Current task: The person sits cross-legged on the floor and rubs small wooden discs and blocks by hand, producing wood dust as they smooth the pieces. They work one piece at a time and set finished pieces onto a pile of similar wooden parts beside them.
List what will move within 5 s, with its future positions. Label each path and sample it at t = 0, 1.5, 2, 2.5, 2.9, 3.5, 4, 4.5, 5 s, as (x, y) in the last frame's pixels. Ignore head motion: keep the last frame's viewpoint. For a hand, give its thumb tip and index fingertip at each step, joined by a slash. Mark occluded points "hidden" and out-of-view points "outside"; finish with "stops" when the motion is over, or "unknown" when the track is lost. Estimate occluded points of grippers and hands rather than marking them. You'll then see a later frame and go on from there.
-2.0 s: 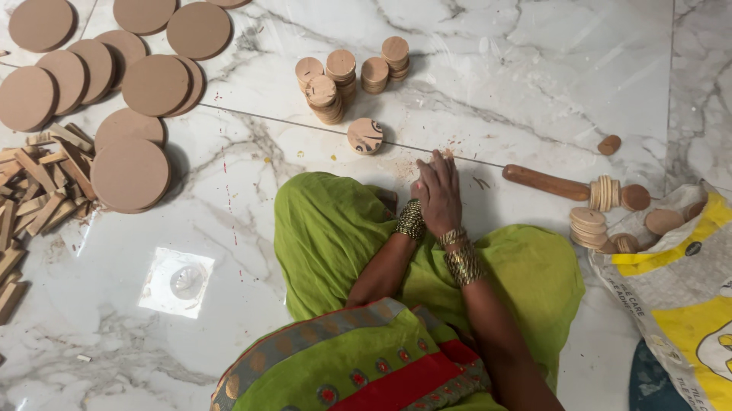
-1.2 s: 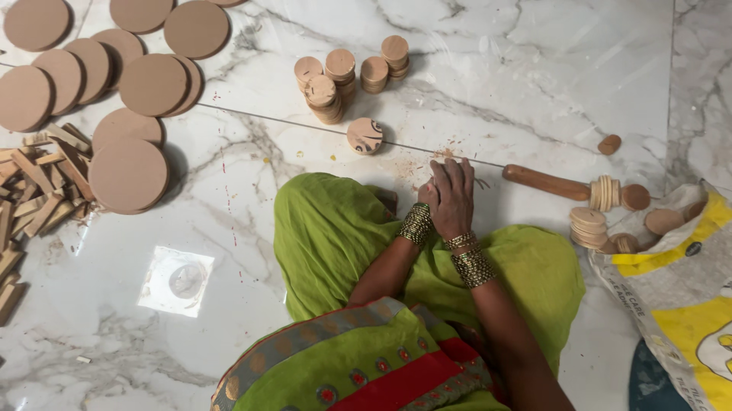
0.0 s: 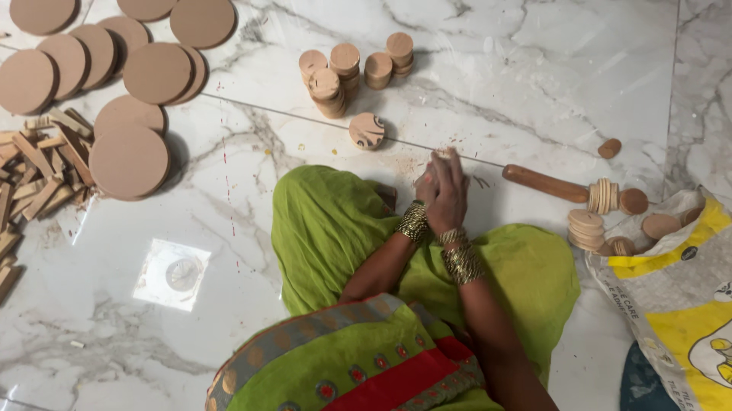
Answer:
small bunch of wooden discs: (441, 160) hidden hidden (444, 190) (452, 193) hidden hidden (441, 180) (441, 175)
left hand: (454, 155)/(459, 151) (449, 161)/(455, 147) (469, 165)/(471, 159) (471, 166)/(470, 165) (449, 157)/(466, 167) (453, 153)/(451, 150) (454, 157)/(455, 166) (425, 149)/(448, 165) (420, 146)/(445, 161)
right hand: (432, 171)/(436, 155) (439, 158)/(431, 157) (436, 174)/(424, 165) (446, 169)/(434, 154) (463, 165)/(450, 156) (437, 170)/(432, 147) (446, 170)/(446, 146) (467, 165)/(458, 151) (465, 176)/(467, 157)

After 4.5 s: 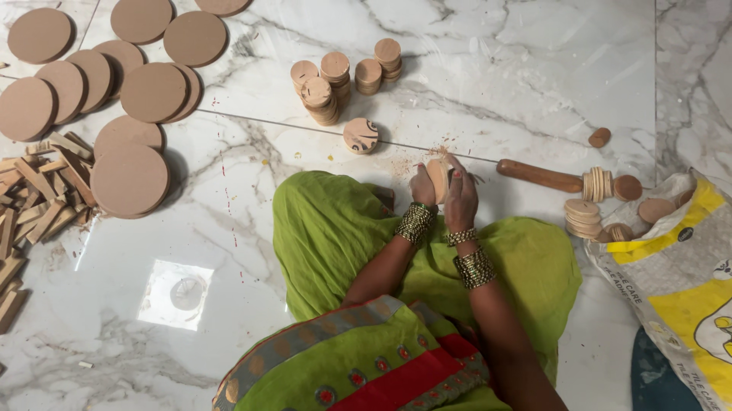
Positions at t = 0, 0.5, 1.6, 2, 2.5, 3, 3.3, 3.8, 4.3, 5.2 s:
small bunch of wooden discs: (437, 179) (437, 175) (446, 185) (447, 186) (448, 189) (452, 194) (443, 178) (440, 186) (441, 187) (436, 178)
left hand: (420, 150)/(443, 165) (414, 147)/(440, 160) (438, 143)/(443, 163) (441, 147)/(444, 152) (442, 144)/(448, 167) (437, 143)/(449, 164) (422, 146)/(446, 159) (427, 147)/(442, 169) (436, 148)/(444, 167) (441, 156)/(447, 170)
right hand: (462, 163)/(452, 150) (461, 174)/(461, 155) (454, 167)/(460, 148) (454, 163)/(456, 150) (458, 165)/(465, 154) (450, 179)/(450, 164) (453, 174)/(460, 157) (448, 165)/(447, 147) (442, 158)/(438, 147) (441, 165)/(433, 158)

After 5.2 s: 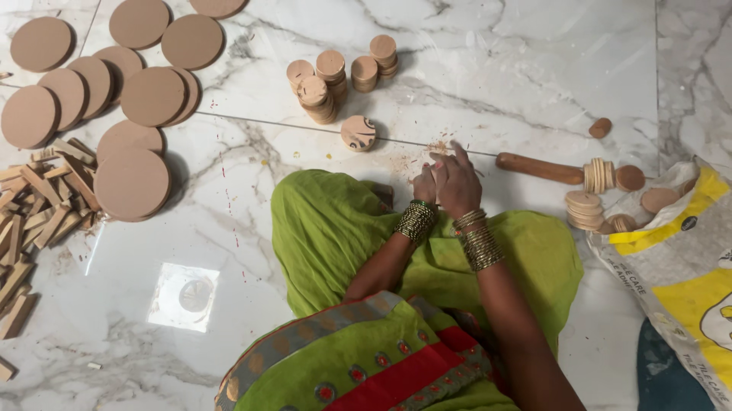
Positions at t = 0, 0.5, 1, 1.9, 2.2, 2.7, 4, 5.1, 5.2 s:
small bunch of wooden discs: (436, 174) (437, 185) (452, 174) (435, 168) (446, 166) (389, 118) (366, 137) (361, 132) (362, 131)
piece of brown sandpaper: hidden hidden (469, 162) (456, 184) (463, 171) (492, 172) (487, 175) stops
left hand: (440, 151)/(447, 165) (453, 156)/(448, 158) (420, 140)/(444, 153) (422, 134)/(446, 146) (471, 156)/(451, 128) (404, 148)/(398, 95) (359, 125)/(391, 101) (379, 156)/(346, 103) (379, 158)/(350, 105)
right hand: (441, 160)/(432, 153) (446, 162)/(437, 161) (450, 171)/(452, 154) (457, 155)/(447, 153) (457, 156)/(449, 153) (490, 157)/(481, 152) (483, 163)/(477, 158) stops

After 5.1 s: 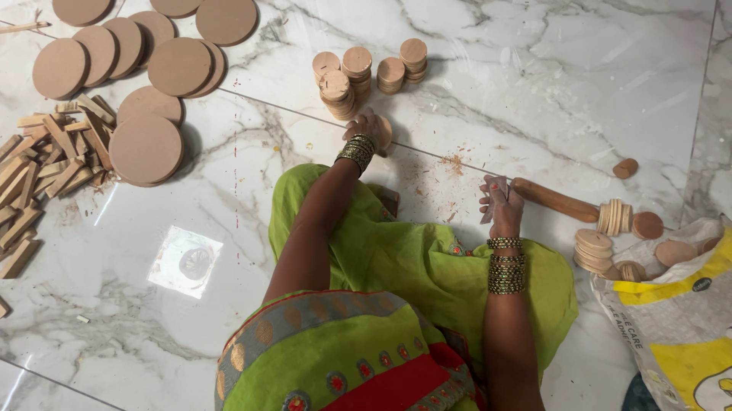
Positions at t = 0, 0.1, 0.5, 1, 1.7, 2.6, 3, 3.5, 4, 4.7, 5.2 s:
small bunch of wooden discs: (379, 132) (380, 132) (369, 132) (362, 139) (343, 144) stops
small bunch of wooden discs: (620, 218) (620, 218) (620, 218) (620, 218) (620, 218) (615, 219) (616, 212) (614, 212) (623, 199) (440, 164) (434, 167)
short stack of discs with dark markings: hidden hidden hidden (366, 148) (346, 153) hidden hidden hidden hidden hidden hidden
left hand: (393, 159)/(369, 101) (393, 161)/(372, 104) (401, 134)/(399, 116) (353, 157)/(385, 128) (360, 161)/(367, 132) (391, 165)/(381, 161) (393, 180)/(390, 157) (394, 185)/(393, 161) (447, 177)/(445, 153) (416, 135)/(450, 125) (434, 131)/(458, 136)
right hand: (493, 185)/(488, 179) (492, 185)/(487, 180) (486, 187)/(481, 182) (488, 188)/(484, 182) (492, 185)/(488, 179) (602, 217)/(633, 219) (585, 210)/(628, 200) (592, 193)/(621, 204) (647, 202)/(666, 210) (460, 164)/(464, 160) (433, 192)/(441, 172)

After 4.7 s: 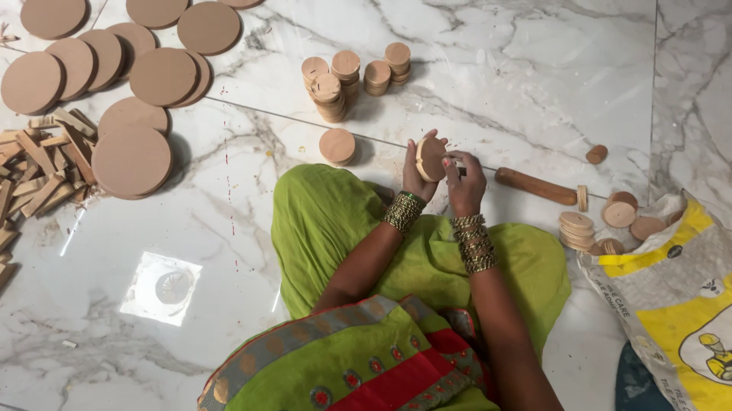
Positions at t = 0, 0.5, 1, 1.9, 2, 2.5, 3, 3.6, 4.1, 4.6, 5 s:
small bunch of wooden discs: (431, 159) (426, 162) (434, 173) (434, 175) (433, 173) (436, 177) (433, 175) (436, 177) (440, 181) (436, 170) (433, 171)
left hand: (403, 135)/(435, 123) (420, 130)/(443, 134) (441, 140)/(450, 151) (437, 150)/(443, 162) (432, 150)/(440, 164) (436, 147)/(444, 160) (441, 159)/(438, 157) (437, 151)/(442, 171) (444, 154)/(448, 170) (434, 149)/(439, 168) (432, 151)/(441, 170)
right hand: (447, 160)/(451, 156) (424, 187)/(430, 168) (447, 181)/(446, 163) (446, 177)/(444, 173) (439, 182)/(439, 176) (445, 175)/(442, 167) (441, 179)/(440, 170) (440, 174)/(440, 167) (452, 175)/(452, 164) (437, 181)/(439, 169) (437, 180)/(439, 168)

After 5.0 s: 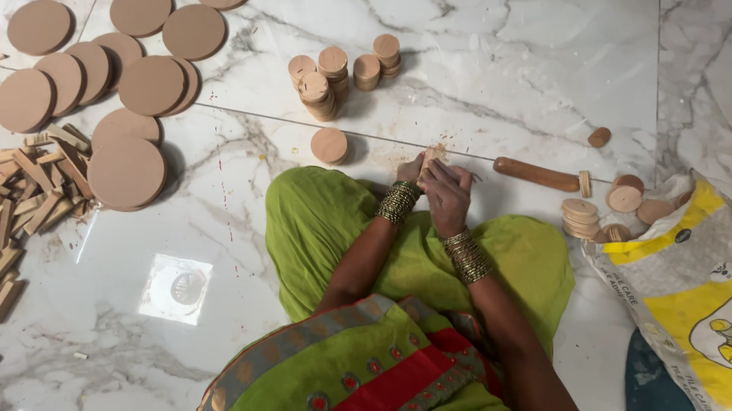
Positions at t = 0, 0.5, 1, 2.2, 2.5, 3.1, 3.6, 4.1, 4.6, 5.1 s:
small bunch of wooden discs: (430, 163) (436, 173) (439, 177) (430, 171) (432, 176) (433, 165) (446, 160) (423, 160) (427, 166) (420, 157)
piece of brown sandpaper: hidden hidden hidden hidden hidden hidden (464, 164) (451, 173) (439, 167) (429, 167)
left hand: (429, 143)/(440, 162) (440, 140)/(446, 154) (443, 141)/(448, 155) (427, 136)/(432, 159) (427, 136)/(426, 150) (428, 134)/(435, 139) (427, 132)/(425, 142) (422, 137)/(436, 142) (421, 137)/(434, 153) (413, 136)/(429, 153)
right hand: (434, 173)/(436, 161) (448, 166)/(446, 157) (454, 161)/(450, 153) (442, 169)/(441, 159) (442, 170)/(440, 159) (449, 169)/(447, 159) (452, 162)/(462, 148) (453, 163)/(459, 150) (431, 170)/(439, 148) (427, 177)/(424, 155)

